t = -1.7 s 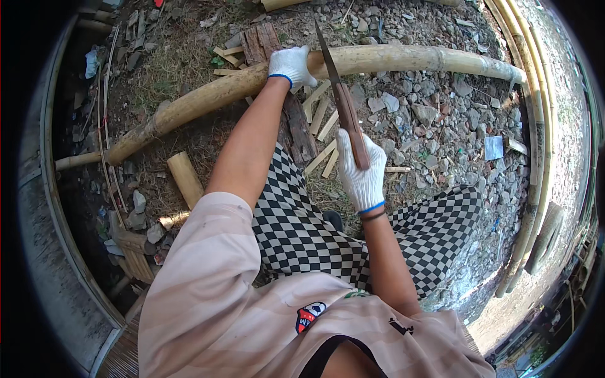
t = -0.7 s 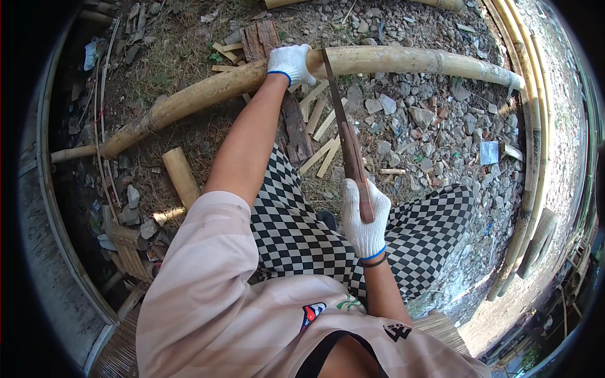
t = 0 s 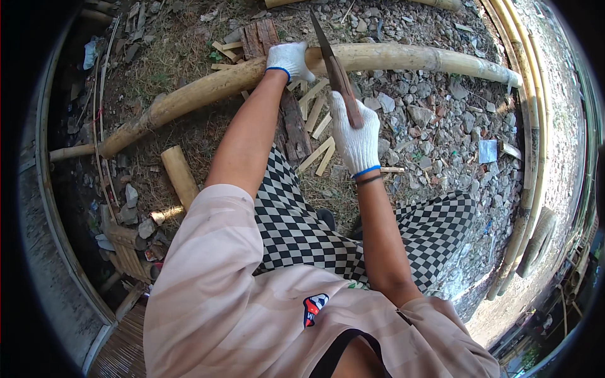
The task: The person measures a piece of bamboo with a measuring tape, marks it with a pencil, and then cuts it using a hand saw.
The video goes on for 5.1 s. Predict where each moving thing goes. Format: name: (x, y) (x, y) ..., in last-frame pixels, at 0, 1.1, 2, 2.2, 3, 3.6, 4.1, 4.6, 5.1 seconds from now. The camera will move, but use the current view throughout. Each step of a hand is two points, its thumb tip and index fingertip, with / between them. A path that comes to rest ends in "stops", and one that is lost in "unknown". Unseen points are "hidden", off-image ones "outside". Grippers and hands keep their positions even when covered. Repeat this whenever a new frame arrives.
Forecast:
hand saw with wooden handle: (334, 68) (338, 127) (332, 95) (321, 45) (331, 89) (333, 88) (337, 104) (356, 138) (341, 103)
long thick bamboo pole: (313, 60) (305, 59) (304, 59) (307, 54) (312, 85) (314, 80) stops
left hand: (310, 78)/(304, 52) (301, 77)/(294, 49) (306, 74)/(297, 50) (304, 68)/(296, 48) (310, 100)/(301, 79) (311, 95)/(303, 76) stops
right hand: (335, 101)/(338, 111) (342, 178)/(343, 177) (339, 130)/(338, 130) (319, 59)/(321, 75) (332, 127)/(334, 133) (330, 127)/(334, 127) (351, 142)/(349, 148) (365, 183)/(362, 183) (347, 145)/(349, 148)

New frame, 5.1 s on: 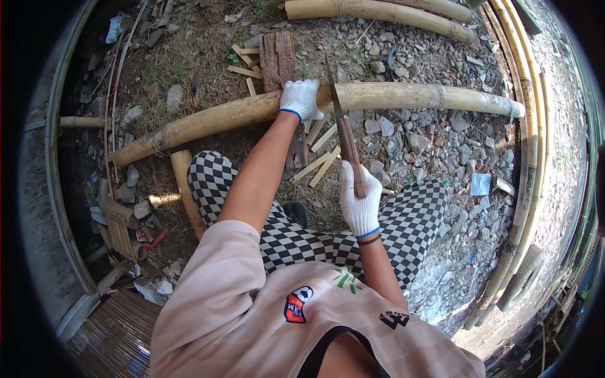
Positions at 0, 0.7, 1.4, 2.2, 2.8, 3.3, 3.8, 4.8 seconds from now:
hand saw with wooden handle: (342, 124) (340, 125) (344, 110) (342, 136) (342, 92) (345, 113) (344, 141) (346, 145)
right hand: (342, 163)/(344, 166) (340, 162)/(341, 167) (340, 156)/(341, 158) (345, 175)/(345, 178) (342, 128)/(344, 138) (346, 145)/(345, 159) (353, 176)/(346, 193) (351, 180)/(349, 183)

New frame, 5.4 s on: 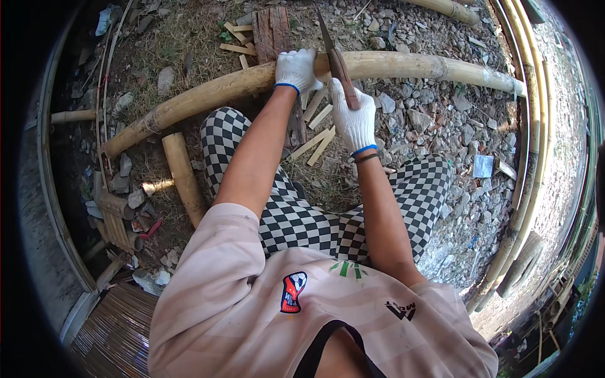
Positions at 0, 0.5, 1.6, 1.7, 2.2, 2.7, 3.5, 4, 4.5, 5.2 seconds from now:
hand saw with wooden handle: (334, 59) (330, 62) (339, 135) (334, 94) (328, 71) (325, 62) (334, 52) (340, 89) (345, 109) (346, 130)
long thick bamboo pole: (319, 66) (316, 68) (305, 71) (312, 68) (311, 70) (311, 62) (314, 60) (312, 61) (313, 70) (311, 72)
left hand: (316, 81)/(310, 59) (312, 82)/(307, 58) (303, 83)/(296, 59) (310, 81)/(304, 58) (313, 84)/(306, 63) (311, 78)/(306, 57) (312, 76)/(306, 50) (310, 79)/(302, 48) (303, 85)/(300, 62) (306, 84)/(301, 62)
right hand: (333, 91)/(335, 105) (326, 91)/(330, 104) (339, 168)/(339, 170) (342, 129)/(338, 141) (328, 107)/(330, 115) (321, 98)/(325, 102) (333, 91)/(333, 97) (339, 138)/(344, 136) (343, 160)/(348, 160) (339, 178)/(345, 179)

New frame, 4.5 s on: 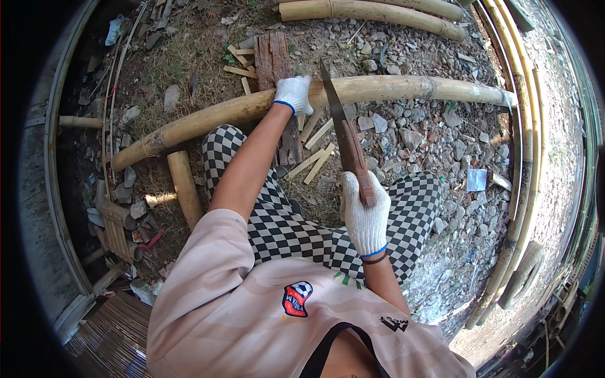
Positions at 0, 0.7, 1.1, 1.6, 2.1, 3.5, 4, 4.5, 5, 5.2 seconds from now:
hand saw with wooden handle: (344, 129) (344, 147) (338, 121) (338, 139) (338, 147) (340, 140) (336, 117) (335, 113) (337, 102) (331, 115)
right hand: (342, 176)/(346, 176) (337, 192)/(343, 193) (339, 160)/(344, 165) (341, 174)/(344, 176) (337, 184)/(342, 180) (343, 169)/(342, 173) (335, 148)/(336, 156) (336, 143)/(336, 154) (341, 136)/(341, 151) (339, 142)/(339, 158)

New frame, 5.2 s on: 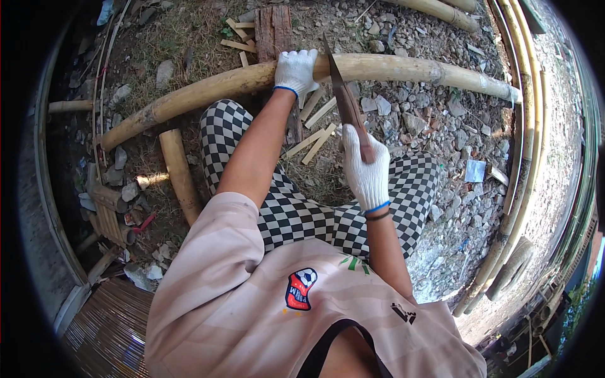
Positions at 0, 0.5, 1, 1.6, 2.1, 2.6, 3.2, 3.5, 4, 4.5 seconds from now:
hand saw with wooden handle: (342, 94) (347, 115) (351, 132) (349, 87) (349, 56) (344, 52) (340, 81) (349, 58) (340, 54) (340, 76)
long thick bamboo pole: (320, 68) (321, 67) (322, 66) (325, 63) (330, 60) (326, 60) (320, 62) (331, 59) (324, 59) (323, 62)
right hand: (349, 124)/(347, 140) (348, 147)/(346, 153) (350, 167)/(345, 172) (354, 122)/(346, 139) (343, 91)/(343, 106) (342, 84)/(342, 97) (341, 109)/(341, 125) (341, 92)/(341, 105) (334, 78)/(336, 94) (333, 116)/(335, 119)

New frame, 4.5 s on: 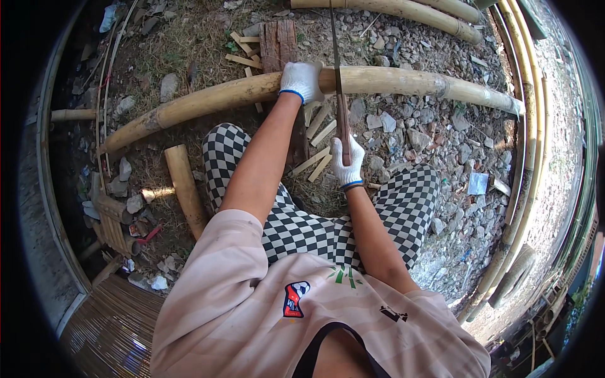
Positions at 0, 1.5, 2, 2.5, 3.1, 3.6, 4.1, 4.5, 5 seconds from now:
hand saw with wooden handle: (340, 94) (352, 93) (352, 106) (344, 107) (342, 127) (351, 149) (349, 157) (340, 119) (343, 135)
right hand: (334, 136)/(337, 137) (355, 127)/(360, 131) (350, 145)/(356, 150) (342, 139)/(346, 145) (348, 156)/(346, 162) (354, 182)/(350, 177) (349, 191)/(347, 191) (345, 149)/(344, 154) (344, 170)/(344, 171)

